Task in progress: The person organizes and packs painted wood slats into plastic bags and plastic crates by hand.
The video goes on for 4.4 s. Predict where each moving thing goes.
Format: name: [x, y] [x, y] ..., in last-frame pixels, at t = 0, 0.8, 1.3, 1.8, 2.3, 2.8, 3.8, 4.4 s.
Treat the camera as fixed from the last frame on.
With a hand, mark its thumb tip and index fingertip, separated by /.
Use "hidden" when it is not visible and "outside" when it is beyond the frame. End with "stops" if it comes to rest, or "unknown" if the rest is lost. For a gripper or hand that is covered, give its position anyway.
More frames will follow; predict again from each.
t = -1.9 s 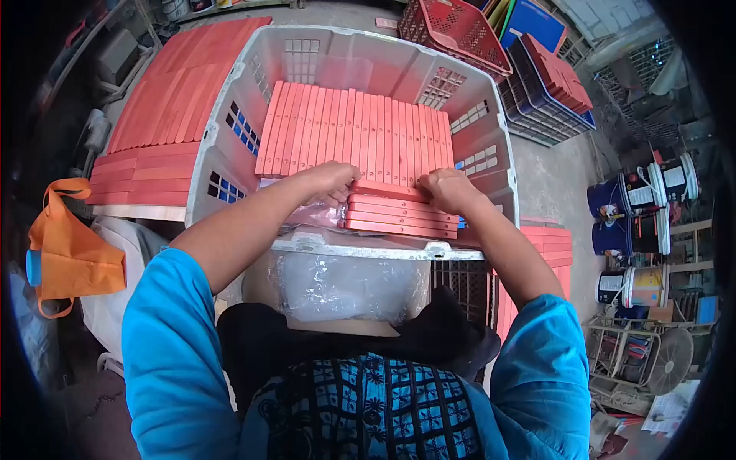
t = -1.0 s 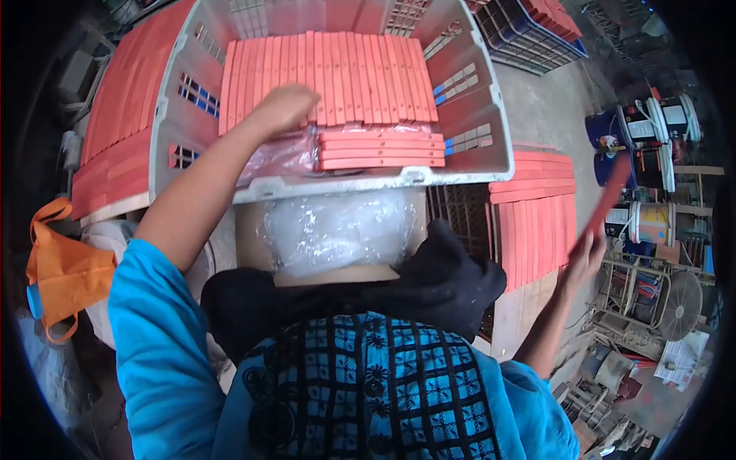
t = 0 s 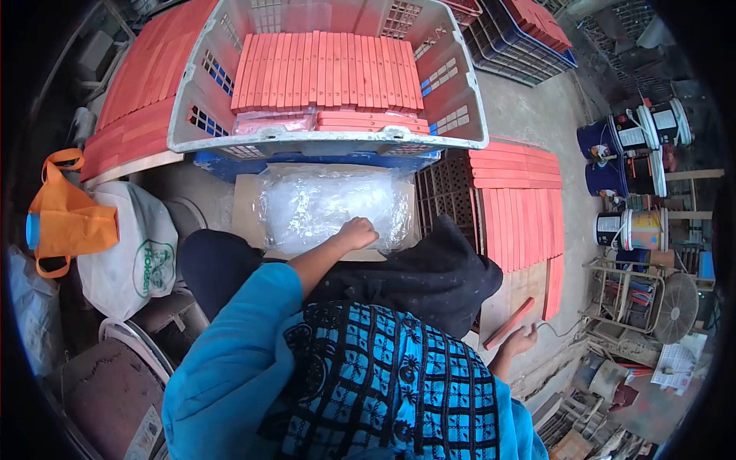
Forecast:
clear plastic bag: hidden [339, 208] [358, 227] [376, 240] [379, 212] [297, 184] [380, 72] [386, 81]
left hand: [373, 240]/[371, 237] [347, 261]/[342, 256] [340, 256]/[344, 250] [368, 253]/[368, 245] [316, 210]/[333, 176] [206, 173]/[210, 131] [344, 45]/[339, 28] [353, 69]/[361, 53]
right hand: [525, 328]/[534, 325] [376, 224]/[371, 220] [385, 229]/[379, 230] [395, 237]/[398, 231] [415, 268]/[408, 238] [401, 247]/[401, 241] [442, 99]/[433, 86] [436, 115]/[441, 119]

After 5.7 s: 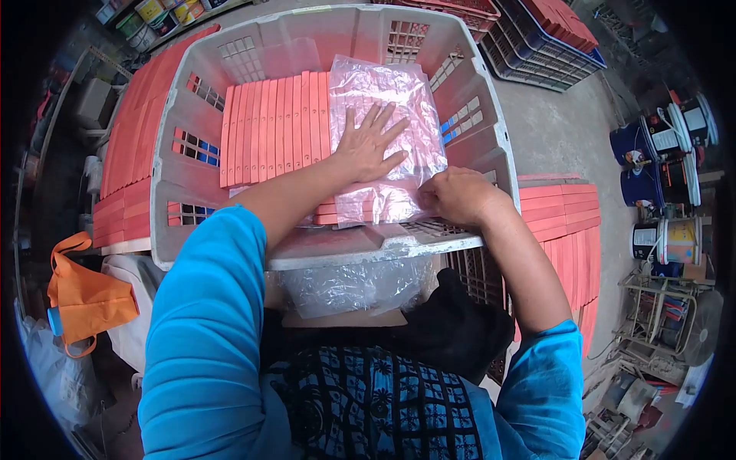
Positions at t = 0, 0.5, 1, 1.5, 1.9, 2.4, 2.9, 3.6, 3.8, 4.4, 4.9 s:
clear plastic bag: hidden hidden [360, 267] [315, 325] [347, 359] [335, 335] [281, 393] [226, 160] [252, 98] [279, 87] [282, 113]
left hand: [404, 155]/[406, 120] [291, 157]/[317, 50] [147, 286]/[136, 247] [263, 343]/[260, 299] [280, 350]/[306, 328] [227, 320]/[198, 238] [226, 324]/[162, 267] [138, 234]/[142, 205] [158, 144]/[170, 113] [215, 102]/[215, 81] [255, 119]/[256, 104]
right hand: [433, 204]/[431, 199] [411, 242]/[396, 236] [364, 277]/[368, 261] [348, 314]/[339, 299] [461, 334]/[472, 303] [527, 297]/[520, 272] outside [455, 129]/[443, 102] [388, 124]/[374, 116] [351, 95]/[349, 95] [309, 179]/[316, 173]

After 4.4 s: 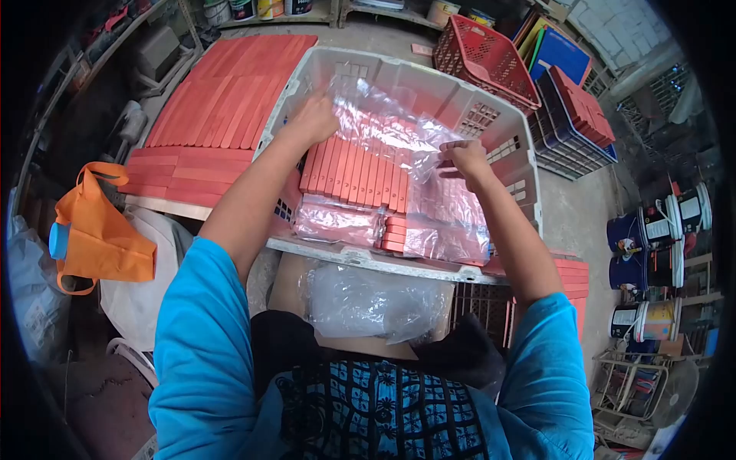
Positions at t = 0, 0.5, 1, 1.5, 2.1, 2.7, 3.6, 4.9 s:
clear plastic bag: [389, 124] [373, 145] [383, 128] [378, 127] [383, 133] [373, 137] [370, 137] [380, 121]
clear plastic bag: hidden hidden hidden hidden hidden [369, 304] [371, 332] [369, 178]
left hand: [329, 111]/[331, 92] [352, 141]/[350, 128] [346, 142]/[343, 128] [340, 148]/[339, 138] [345, 143]/[338, 134] [350, 127]/[346, 121] [358, 120]/[358, 115] [338, 152]/[352, 128]
right hand: [443, 153]/[439, 152] [404, 208]/[402, 205] [450, 138]/[447, 129] [435, 136]/[433, 127] [417, 144]/[414, 121] [378, 308]/[365, 283] [424, 319]/[412, 315] [408, 168]/[408, 160]

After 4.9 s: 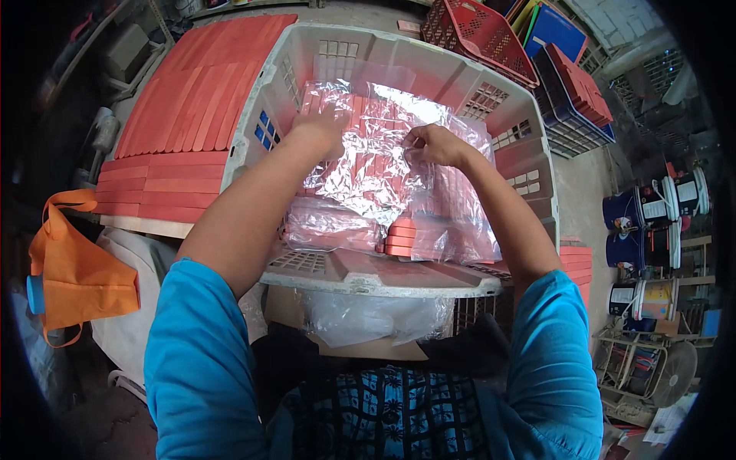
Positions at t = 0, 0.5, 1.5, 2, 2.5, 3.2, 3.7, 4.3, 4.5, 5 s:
clear plastic bag: [366, 172] [375, 167] [368, 180] [358, 159] stops
bundle of four red wood slats: hidden hidden hidden hidden [575, 375] [562, 369] [575, 376] [465, 397] [428, 407] [419, 403]
left hand: [328, 146]/[343, 115] [324, 159]/[341, 122] [336, 154]/[349, 120] [362, 135]/[374, 100] [392, 116]/[406, 87] [469, 352]/[496, 328] [470, 374]/[496, 354] [454, 394]/[481, 366] [402, 405]/[442, 371] [394, 397]/[432, 369]
right hand: [410, 160]/[409, 150] [436, 164]/[434, 158] [425, 221]/[419, 207] [564, 249]/[567, 235] [554, 388]/[560, 388] [553, 375]/[577, 360] [570, 378]/[589, 370] [477, 404]/[500, 373] [470, 404]/[491, 379] [448, 408]/[458, 379]

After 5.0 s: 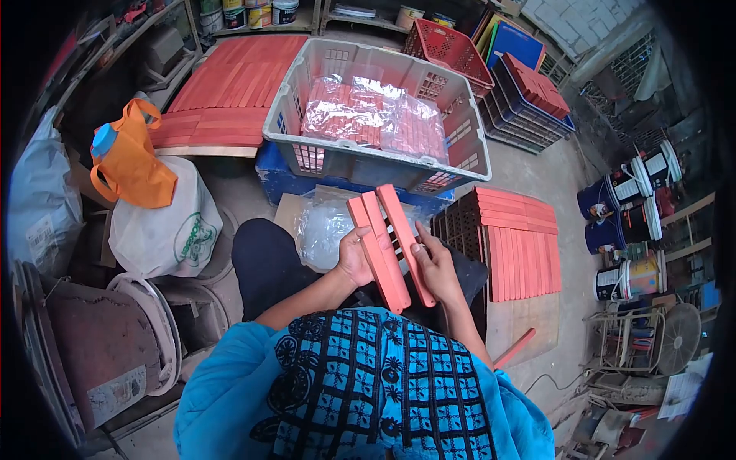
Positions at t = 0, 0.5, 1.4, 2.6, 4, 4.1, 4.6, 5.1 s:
red painted wood slat: [514, 347] [514, 347] [514, 347] [514, 347] [514, 347] [514, 347] [514, 347] [536, 321]
bundle of four red wood slats: [389, 248] [389, 253] [376, 245] [405, 94] [410, 102] stops
left hand: [366, 226]/[396, 219] [373, 232]/[397, 225] [348, 219]/[378, 213] [371, 152]/[383, 137] [372, 149]/[383, 136] [373, 147]/[384, 133] [368, 113]/[380, 103] [409, 132]/[415, 118]
right hand: [412, 247]/[416, 223] [405, 249]/[400, 233] [375, 256]/[386, 225] [411, 103]/[403, 80] [412, 91]/[398, 70] [442, 94]/[434, 73] [525, 341]/[537, 345] [526, 330]/[526, 333]

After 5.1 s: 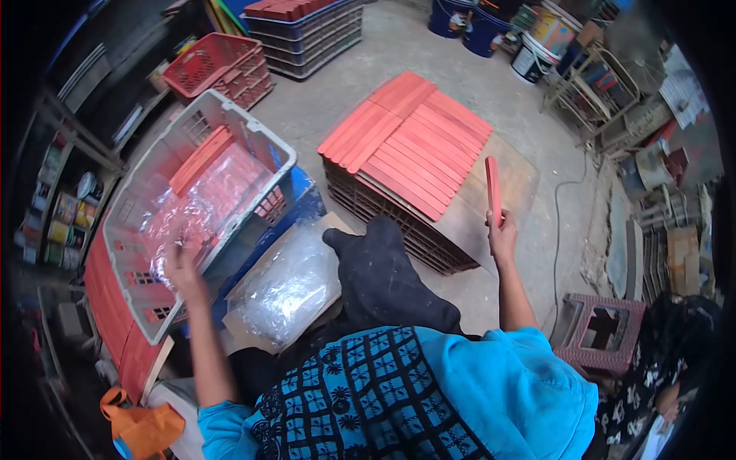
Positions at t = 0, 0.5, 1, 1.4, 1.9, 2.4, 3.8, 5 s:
red painted wood slat: [493, 193] [320, 269] [313, 286] [316, 286] [339, 284] [336, 283] [346, 281] [333, 277]
red painted wood slat: [399, 194] [399, 194] [397, 190] [377, 217] [325, 285] [324, 284] [331, 283] [318, 280]
left hand: [187, 242]/[179, 222] [311, 264]/[316, 251] [299, 283]/[307, 265] [301, 282]/[311, 250] [310, 279]/[322, 255] [303, 278]/[321, 256] [312, 274]/[332, 254] [297, 274]/[316, 253]
right hand: [491, 214]/[496, 213] [399, 224]/[405, 207] [431, 217]/[436, 213] [428, 249]/[416, 243] [439, 214]/[446, 207] [439, 216]/[446, 214] [416, 196]/[428, 170] [373, 169]/[381, 143]

